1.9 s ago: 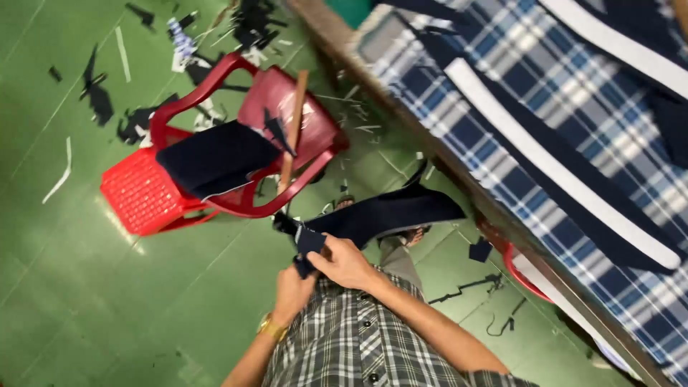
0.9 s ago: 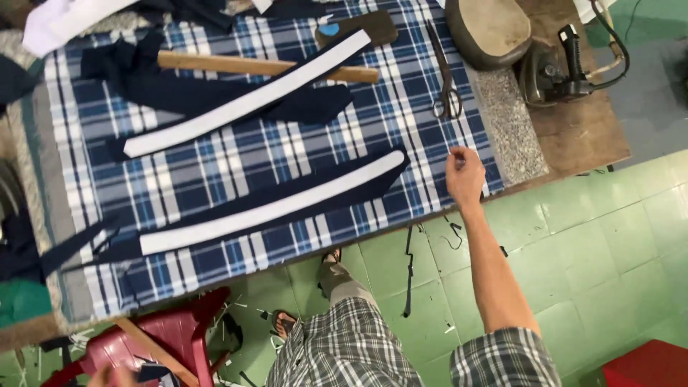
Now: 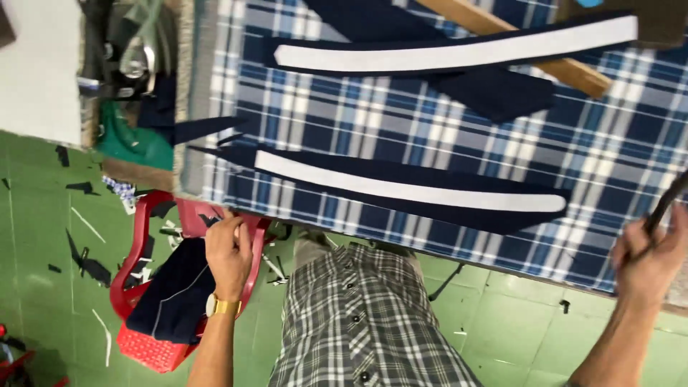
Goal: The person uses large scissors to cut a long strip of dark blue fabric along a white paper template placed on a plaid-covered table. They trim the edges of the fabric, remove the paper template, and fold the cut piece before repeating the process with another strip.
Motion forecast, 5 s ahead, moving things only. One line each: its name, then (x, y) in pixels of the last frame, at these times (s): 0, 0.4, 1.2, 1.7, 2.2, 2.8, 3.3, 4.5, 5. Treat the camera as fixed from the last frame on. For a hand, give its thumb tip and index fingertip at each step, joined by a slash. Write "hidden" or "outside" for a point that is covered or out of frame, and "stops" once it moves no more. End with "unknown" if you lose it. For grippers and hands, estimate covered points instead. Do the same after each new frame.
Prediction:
large metal scissors: (661, 210) (325, 264) (235, 230) (237, 220) (225, 223) (280, 297) (378, 313) (628, 310) (678, 270)
small navy end offcut: (231, 155) (231, 155) (232, 145) (235, 142) (235, 144) (221, 168) hidden hidden hidden
left hand: (242, 224)/(243, 219) (218, 181)/(221, 173) (240, 174)/(253, 164) (242, 174)/(254, 164) (251, 173)/(253, 159) (204, 170)/(205, 165) (238, 225)/(241, 208) (503, 242)/(491, 202) (518, 240)/(508, 226)
right hand: (631, 224)/(650, 222) (355, 300)/(340, 271) (249, 255)/(256, 244) (243, 234)/(259, 226) (251, 240)/(250, 239) (289, 319)/(302, 291) (375, 338)/(382, 303) (601, 339)/(584, 307) outside/(657, 273)

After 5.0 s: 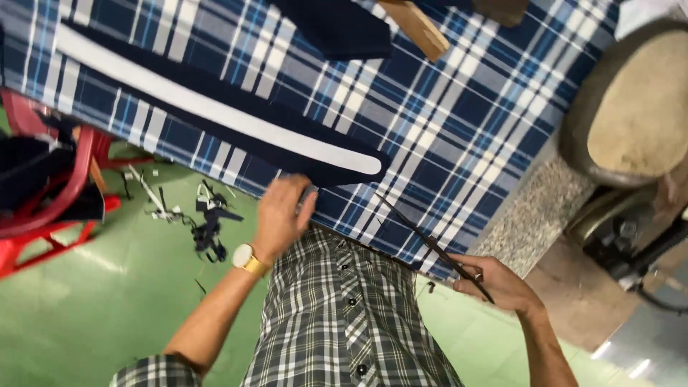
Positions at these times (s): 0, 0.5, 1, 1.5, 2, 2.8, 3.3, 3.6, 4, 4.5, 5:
large metal scissors: (441, 252) (435, 210) (425, 202) (405, 200) (373, 192) (319, 170) (273, 165) (246, 158) (231, 148) (198, 134) (157, 120)
navy strip with round-ended white template: (215, 113) (215, 113) (259, 126) (249, 126) (219, 112) (218, 112) (211, 118) (215, 116) (215, 117) (218, 118) (207, 112)
thin navy fabric trimming: hidden hidden hidden hidden hidden (314, 179) (307, 180) (305, 177) (309, 178) (305, 175) (300, 171)
left hand: (319, 198)/(316, 182) (347, 187)/(356, 191) (337, 181)/(349, 187) (338, 182)/(345, 192) (336, 184)/(343, 194) (334, 196)/(342, 202) (332, 197)/(339, 213) stops
right hand: (450, 284)/(445, 257) (450, 239)/(438, 213) (440, 228)/(432, 207) (424, 224)/(413, 210) (382, 215)/(381, 207) (331, 195)/(336, 189) (279, 187)/(292, 185) (255, 181)/(274, 180) (236, 169)/(255, 167) (202, 153)/(225, 155) (159, 133)/(194, 144)

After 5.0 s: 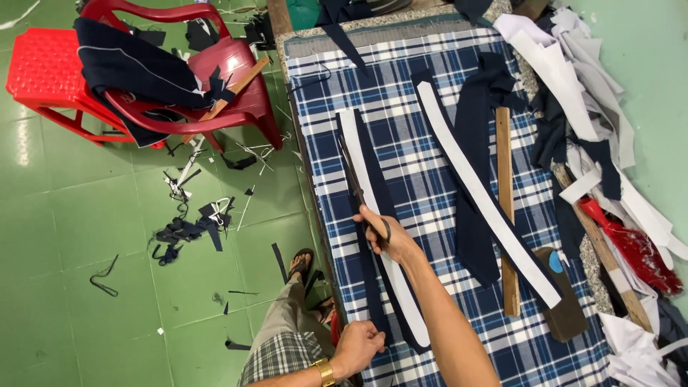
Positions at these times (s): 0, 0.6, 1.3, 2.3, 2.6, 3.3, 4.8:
large metal scissors: (359, 196) (459, 292) outside (454, 381) (449, 370) (442, 353) (421, 297)
thin navy fabric trimming: (372, 290) (211, 289) (203, 283) stops
left hand: (384, 334)/(379, 346) (210, 327)/(193, 312) (390, 323)/(400, 303) (389, 320)/(403, 302) (389, 319)/(403, 301) (389, 319)/(402, 301) (387, 311)/(401, 295)
right hand: (361, 207)/(352, 221) (445, 318)/(444, 298) outside outside/(453, 382) outside/(447, 386) outside/(442, 373) (415, 325)/(422, 317)

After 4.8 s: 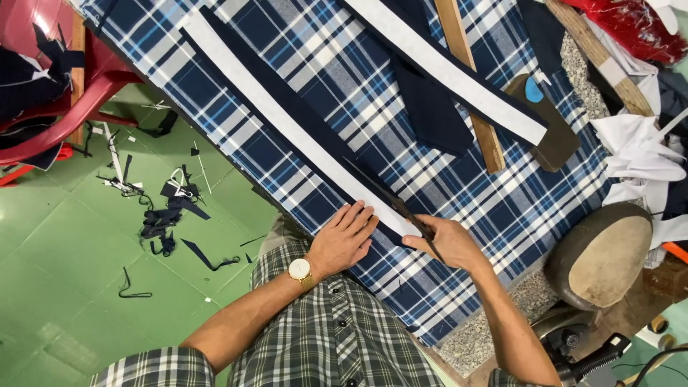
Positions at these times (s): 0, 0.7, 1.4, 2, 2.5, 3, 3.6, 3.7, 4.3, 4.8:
large metal scissors: (400, 207) (381, 195) (364, 182) (351, 167) (337, 151) (321, 133) (301, 117) (301, 118) (289, 102) (272, 91)
left hand: (371, 239)/(378, 218) (304, 174)/(300, 150) (262, 138)/(260, 107) (245, 107)/(241, 82) stops
right hand: (402, 241)/(409, 224) (380, 227)/(388, 214) (362, 210)/(368, 201) (349, 195)/(357, 188) (334, 180)/(345, 175) (319, 165)/(329, 160) (301, 150)/(316, 150) (302, 150)/(315, 151) (288, 133)/(306, 135) (266, 120)/(287, 123)

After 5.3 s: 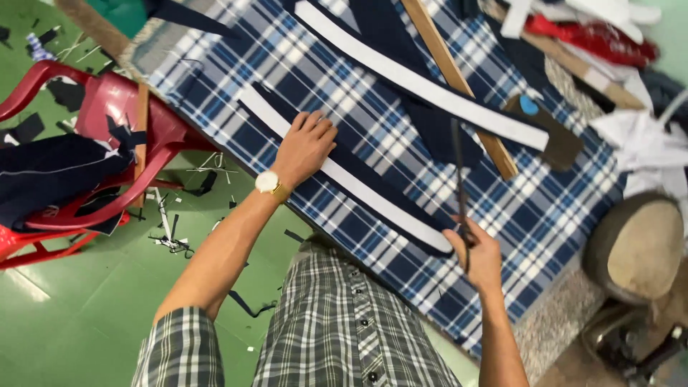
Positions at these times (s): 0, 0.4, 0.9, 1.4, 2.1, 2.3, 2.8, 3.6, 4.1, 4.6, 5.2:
large metal scissors: (462, 204) (505, 279) (515, 255) (516, 243) (492, 270) (507, 259) (511, 248) stops
navy strip with round-ended white template: (342, 178) (342, 178) (342, 178) (342, 178) (342, 178) (342, 178) (335, 180) (364, 147) (418, 36) outside outside
plain navy fabric strip: (398, 48) (398, 48) (398, 48) (398, 48) (398, 48) (398, 48) (398, 48) (398, 48) (398, 48) (398, 48) (414, 113)
thin navy fabric trimming: (360, 167) (355, 161) (207, 309) hidden hidden hidden hidden hidden hidden hidden hidden
left hand: (333, 143)/(330, 136) (344, 142)/(342, 140) (224, 333)/(212, 324) (287, 171)/(285, 157) (326, 169)/(339, 146) (323, 170)/(338, 149) (300, 151)/(311, 123) (277, 84)/(281, 76) outside (373, 29)/outside (399, 115)/(423, 82)
right hand: (444, 234)/(452, 221) (481, 290)/(492, 292) (491, 268)/(508, 272) (491, 271)/(507, 262) (452, 288)/(474, 290) (468, 285)/(490, 282) (441, 240)/(465, 239) (461, 193)/(459, 202) (541, 82)/(541, 86) (488, 125)/(497, 129) (443, 182)/(446, 173)

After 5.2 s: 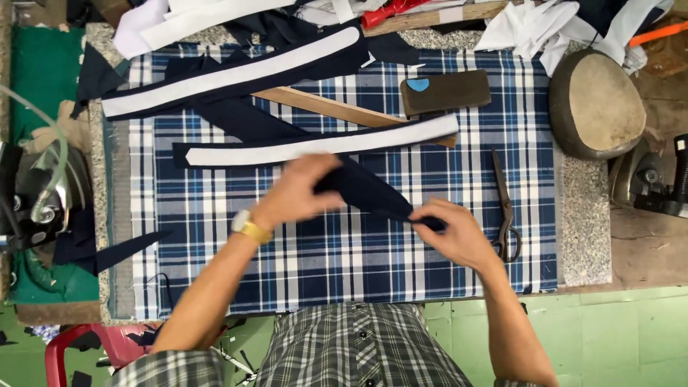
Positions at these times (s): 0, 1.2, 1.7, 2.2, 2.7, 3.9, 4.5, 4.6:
plain navy fabric strip: (349, 181) (347, 231) (328, 226) (324, 231) (324, 236) stops
left hand: (341, 204)/(337, 163) (231, 248)/(221, 243) (207, 241)/(199, 237) (196, 245)/(200, 235) (182, 246)/(184, 240) (302, 207)/(299, 201) (188, 250)/(188, 230) (189, 250)/(190, 236)
right hand: (415, 228)/(411, 221) (487, 222)/(497, 208) (499, 218)/(505, 206) (447, 221)/(447, 211) (474, 238)/(464, 234) (316, 183)/(311, 159) (451, 223)/(449, 209) (453, 223)/(452, 214)

